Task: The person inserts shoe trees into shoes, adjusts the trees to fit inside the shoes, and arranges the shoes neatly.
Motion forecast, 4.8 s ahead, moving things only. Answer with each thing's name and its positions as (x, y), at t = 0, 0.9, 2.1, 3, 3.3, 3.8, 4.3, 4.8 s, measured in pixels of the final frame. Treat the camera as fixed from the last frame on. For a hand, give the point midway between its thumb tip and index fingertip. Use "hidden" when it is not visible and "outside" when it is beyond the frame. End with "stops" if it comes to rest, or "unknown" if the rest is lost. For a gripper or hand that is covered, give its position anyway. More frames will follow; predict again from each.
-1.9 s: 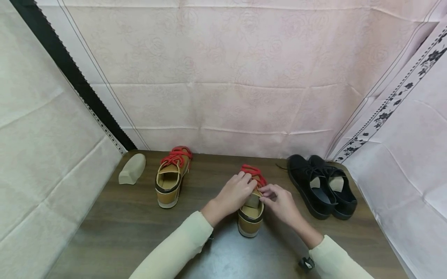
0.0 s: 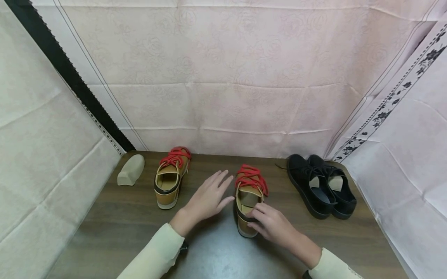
tan shoe with red laces: (249, 201) (258, 198) (272, 190) (280, 184) stops
right hand: (246, 223) (257, 219) (274, 208) (283, 200) (284, 199) (287, 198) (291, 199) (292, 200)

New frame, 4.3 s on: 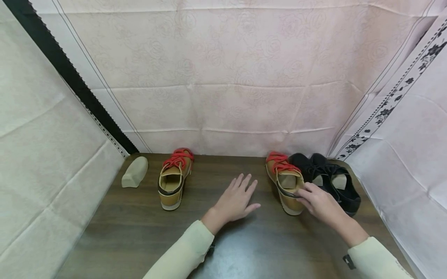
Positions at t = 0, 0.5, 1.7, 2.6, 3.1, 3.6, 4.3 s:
right hand: (294, 199) (295, 199) (281, 195) (258, 191) (251, 191) (244, 190) (238, 188)

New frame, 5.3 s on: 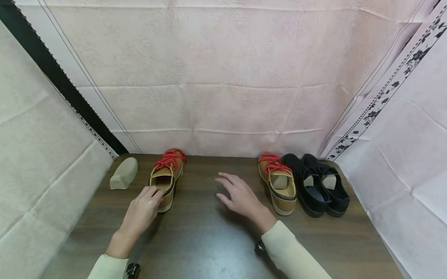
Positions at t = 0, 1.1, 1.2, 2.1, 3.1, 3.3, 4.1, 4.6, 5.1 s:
tan shoe with red laces: (166, 179) (173, 181) (174, 181) (192, 184) (210, 189) (213, 190) (220, 195) stops
left hand: (160, 195) (169, 198) (171, 198) (192, 200) (210, 206) (213, 209) (222, 219) (224, 222) (225, 222)
right hand: (215, 187) (212, 188) (213, 188) (228, 190) (230, 191) (229, 190) (228, 195) (229, 196) (231, 198)

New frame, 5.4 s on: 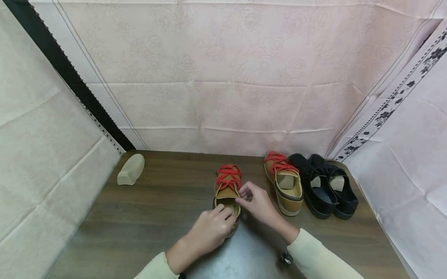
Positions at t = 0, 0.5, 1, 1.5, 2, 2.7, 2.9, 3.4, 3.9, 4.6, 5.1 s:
left hand: (232, 222) (229, 211) (218, 195) (198, 180) (178, 173) (154, 166) (148, 165) (136, 166) (131, 169) (127, 173) (127, 174)

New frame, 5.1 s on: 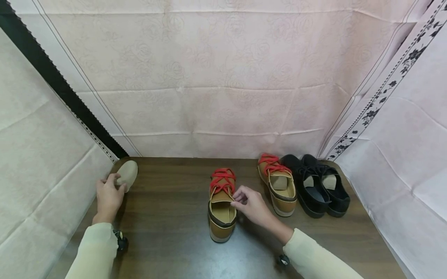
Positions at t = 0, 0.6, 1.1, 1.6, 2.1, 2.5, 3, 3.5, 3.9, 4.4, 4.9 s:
beige shoe tree: (124, 176) (126, 175) (133, 176) (142, 177) (153, 175) (163, 174) (173, 176) (183, 180) (189, 185) (196, 194) (202, 200)
left hand: (120, 181) (120, 180) (124, 181) (131, 182) (140, 180) (150, 179) (160, 181) (170, 182) (176, 186) (183, 189) (190, 195)

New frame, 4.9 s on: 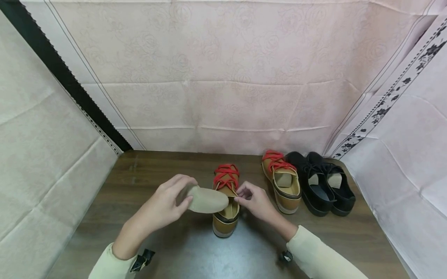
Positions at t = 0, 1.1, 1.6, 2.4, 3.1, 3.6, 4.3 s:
beige shoe tree: (207, 200) (218, 208) (223, 208) (225, 210) (227, 210) (229, 209) (230, 207)
left hand: (194, 191) (212, 201) (219, 202) (224, 205) (229, 206) (231, 203) (232, 201)

